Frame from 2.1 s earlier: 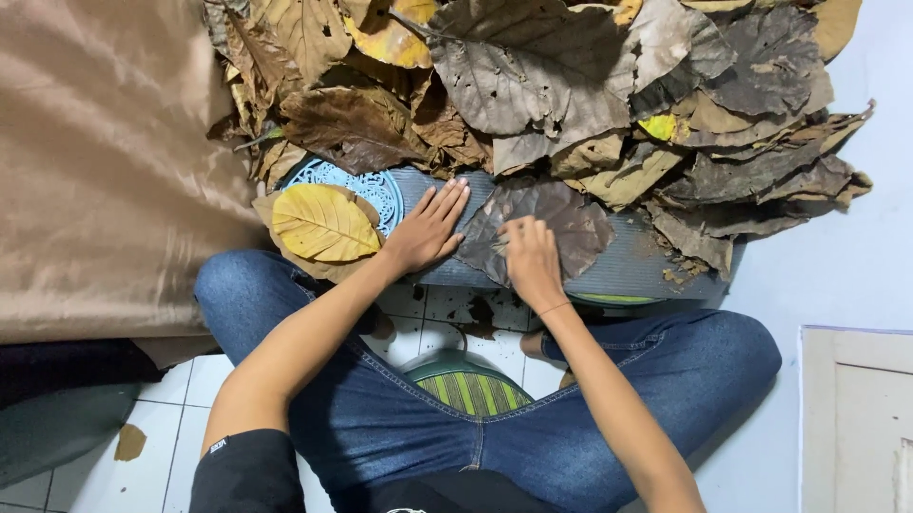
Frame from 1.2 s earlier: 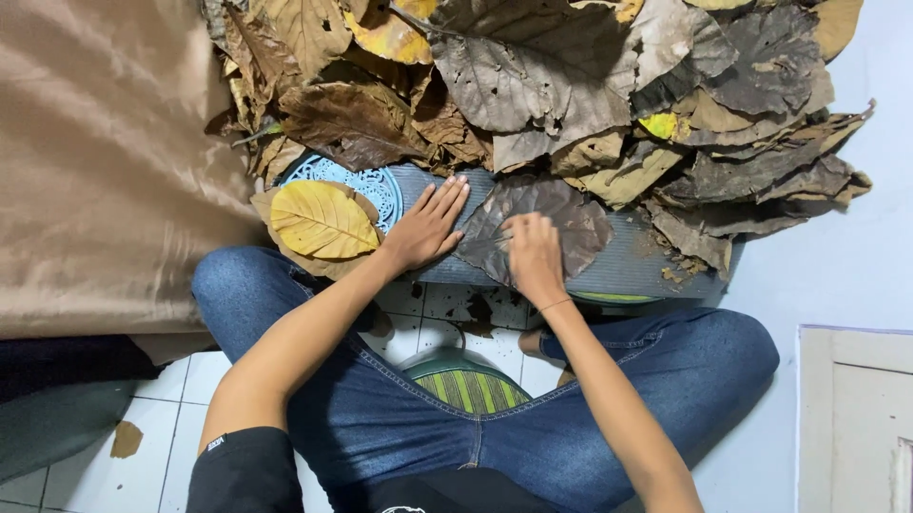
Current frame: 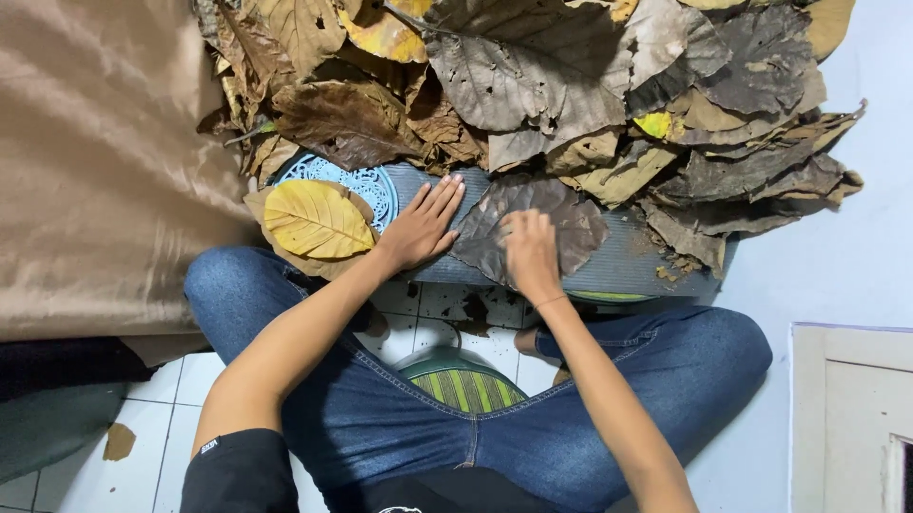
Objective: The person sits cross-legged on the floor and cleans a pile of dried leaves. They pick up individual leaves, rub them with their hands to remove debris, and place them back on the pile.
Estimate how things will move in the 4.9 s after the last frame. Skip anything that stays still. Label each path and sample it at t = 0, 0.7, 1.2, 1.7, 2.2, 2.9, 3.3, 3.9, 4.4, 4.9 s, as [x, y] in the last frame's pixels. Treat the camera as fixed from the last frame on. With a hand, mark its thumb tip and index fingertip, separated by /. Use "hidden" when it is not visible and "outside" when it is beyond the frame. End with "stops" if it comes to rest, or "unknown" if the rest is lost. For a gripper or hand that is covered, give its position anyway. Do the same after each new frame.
crumpled grey wiping cloth: [508, 232] [498, 241] [504, 234] [521, 218] [516, 217] [523, 217] [521, 219] [494, 238] [523, 220] [529, 218]
right hand: [510, 240]/[505, 228] [501, 249]/[494, 240] [506, 242]/[500, 234] [523, 219]/[524, 215] [516, 220]/[514, 210] [524, 221]/[526, 214] [521, 225]/[520, 216] [497, 243]/[489, 234] [527, 226]/[526, 215] [530, 223]/[531, 212]

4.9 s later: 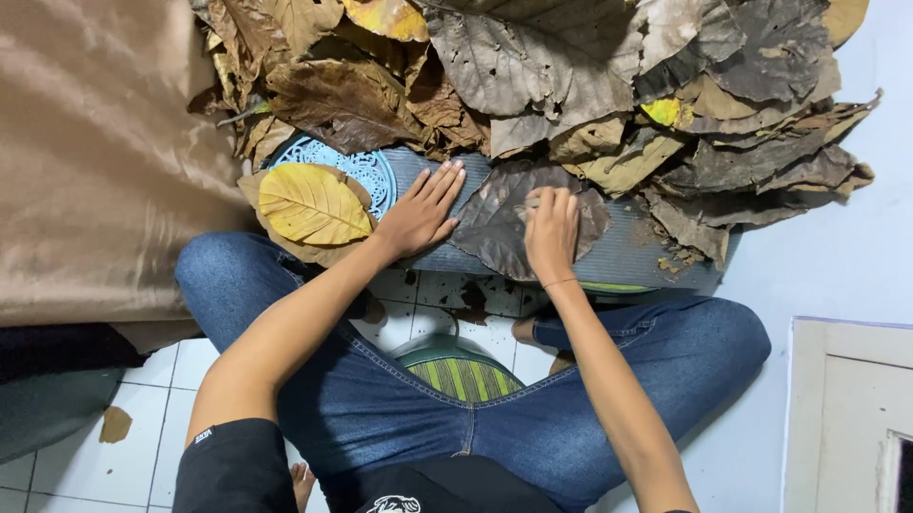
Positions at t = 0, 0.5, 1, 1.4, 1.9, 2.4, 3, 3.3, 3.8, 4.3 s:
crumpled grey wiping cloth: [531, 208] [507, 222] [493, 227] [492, 232] [503, 224] [531, 209] [519, 216] [524, 205] [534, 196] [519, 226]
right hand: [532, 213]/[533, 202] [505, 226]/[503, 216] [497, 233]/[490, 222] [494, 239]/[488, 228] [503, 228]/[497, 217] [531, 207]/[535, 201] [514, 216]/[520, 209] [523, 206]/[527, 198] [532, 197]/[534, 188] [516, 226]/[520, 217]

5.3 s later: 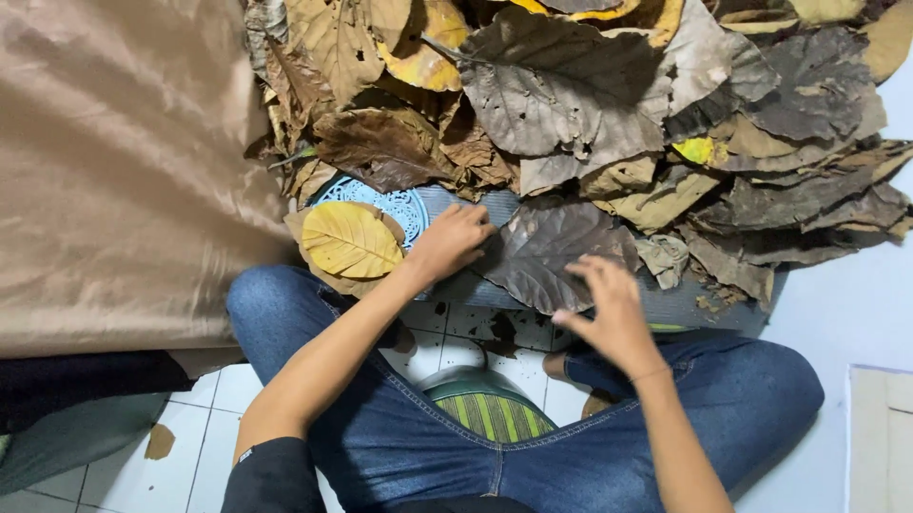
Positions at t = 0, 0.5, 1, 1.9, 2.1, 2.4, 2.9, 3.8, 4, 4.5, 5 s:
broad brown leaf with tan underside: [556, 254] [555, 247] [547, 226] [542, 266] [542, 266] [543, 266] [554, 272] [541, 262] stops
crumpled grey wiping cloth: [662, 259] [662, 259] [662, 259] [662, 259] [662, 259] [662, 259] [662, 259] [673, 266] [653, 260] [588, 258] [582, 252]
left hand: [477, 257]/[484, 236] [466, 277]/[477, 244] [455, 212]/[454, 213] [457, 235]/[453, 218] [461, 240]/[455, 223] [463, 247]/[454, 234] [494, 253]/[487, 243] [656, 254]/[663, 256] [633, 262]/[648, 247] [582, 266]/[587, 250] [579, 249]/[575, 243]
right hand: [556, 317]/[567, 269] [558, 295]/[551, 288] [586, 256]/[609, 243] [569, 272]/[581, 242] [558, 278]/[566, 253] [562, 290]/[571, 262] [581, 315]/[593, 287] [586, 338]/[599, 318] [583, 319]/[611, 325] [576, 309]/[591, 272] [575, 312]/[591, 272]

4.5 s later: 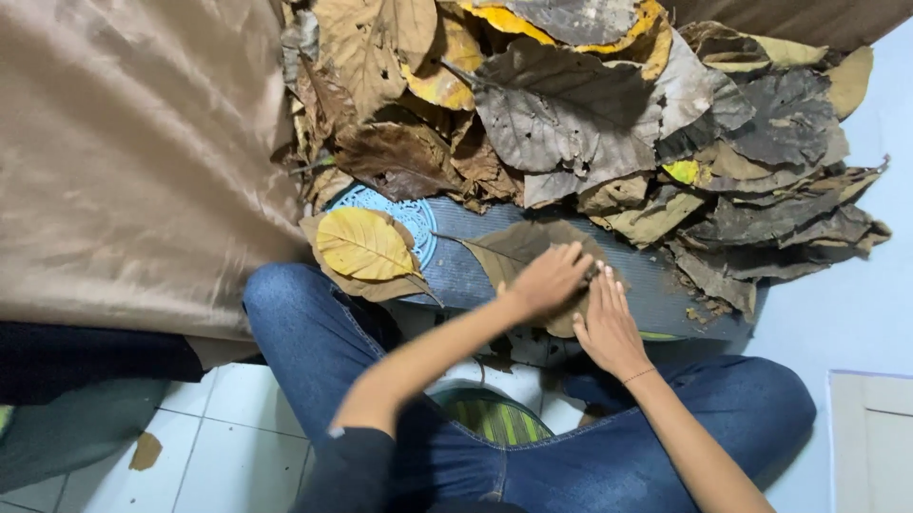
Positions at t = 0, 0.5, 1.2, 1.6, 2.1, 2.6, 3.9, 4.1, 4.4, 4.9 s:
crumpled grey wiping cloth: [586, 268] [581, 261] [547, 245] [553, 255] [522, 230] [530, 243] [506, 233] [527, 244] [513, 228] [521, 244]
left hand: [580, 276]/[585, 262] [578, 260]/[574, 255] [551, 249]/[537, 236] [553, 265]/[542, 248] [516, 235]/[512, 225] [532, 243]/[517, 232] [499, 232]/[488, 220] [528, 250]/[512, 235] [511, 231]/[495, 220] [512, 245]/[507, 230]
right hand: [576, 314]/[590, 279] [575, 318]/[590, 280] [576, 317]/[590, 272] [565, 300]/[589, 256] [558, 297]/[581, 255] stops

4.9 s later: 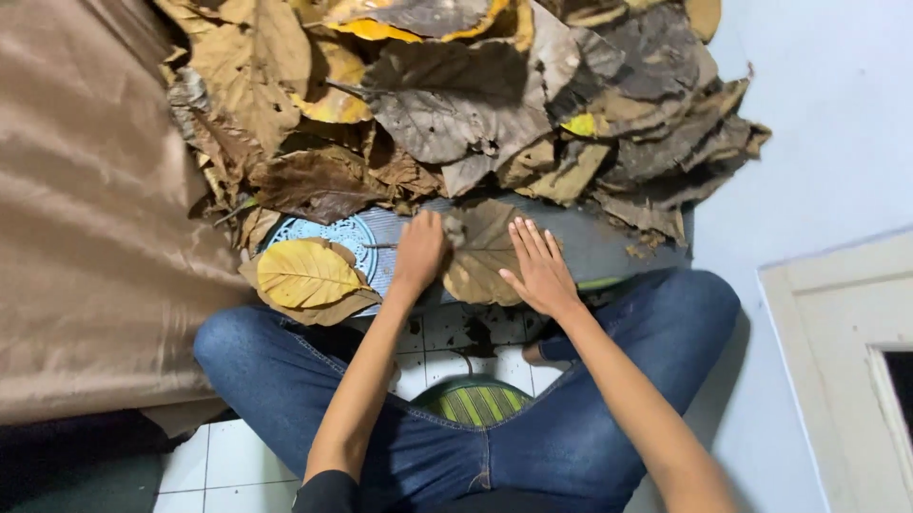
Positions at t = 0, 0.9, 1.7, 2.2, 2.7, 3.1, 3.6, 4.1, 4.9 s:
crumpled grey wiping cloth: [451, 229] [439, 213] [419, 223] [508, 256] [460, 231] [399, 213] [394, 226] [394, 226] [419, 216]
left hand: [446, 233]/[438, 220] [430, 217]/[424, 203] [423, 225]/[405, 212] [506, 265]/[492, 250] [453, 230]/[446, 220] [408, 221]/[378, 204] [500, 225]/[498, 215] [512, 313]/[515, 293] [411, 217]/[405, 208]
right hand: [498, 269]/[509, 227] [495, 273]/[500, 226] [488, 269]/[490, 220] [498, 257]/[489, 215] [498, 254]/[491, 217] [498, 258]/[491, 220] [496, 259]/[496, 227] [495, 260]/[488, 220] [496, 258]/[489, 220]

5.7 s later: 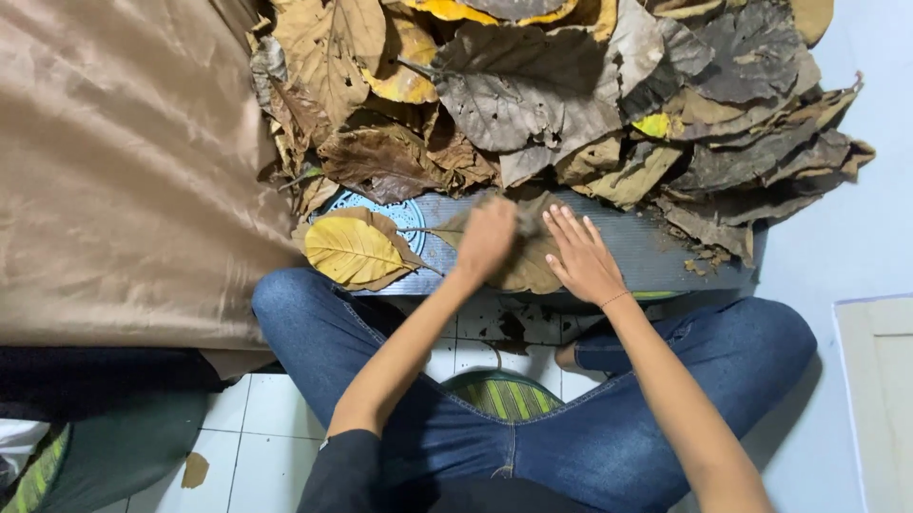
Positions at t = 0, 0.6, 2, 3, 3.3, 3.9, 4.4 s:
crumpled grey wiping cloth: [522, 221] [505, 209] [485, 195] [526, 225] [481, 208] [530, 225] [543, 260]
left hand: [505, 222]/[505, 214] [496, 223]/[497, 218] [479, 202]/[475, 188] [528, 235]/[524, 227] [473, 212]/[471, 202] [521, 232]/[520, 219] [533, 267]/[531, 258]

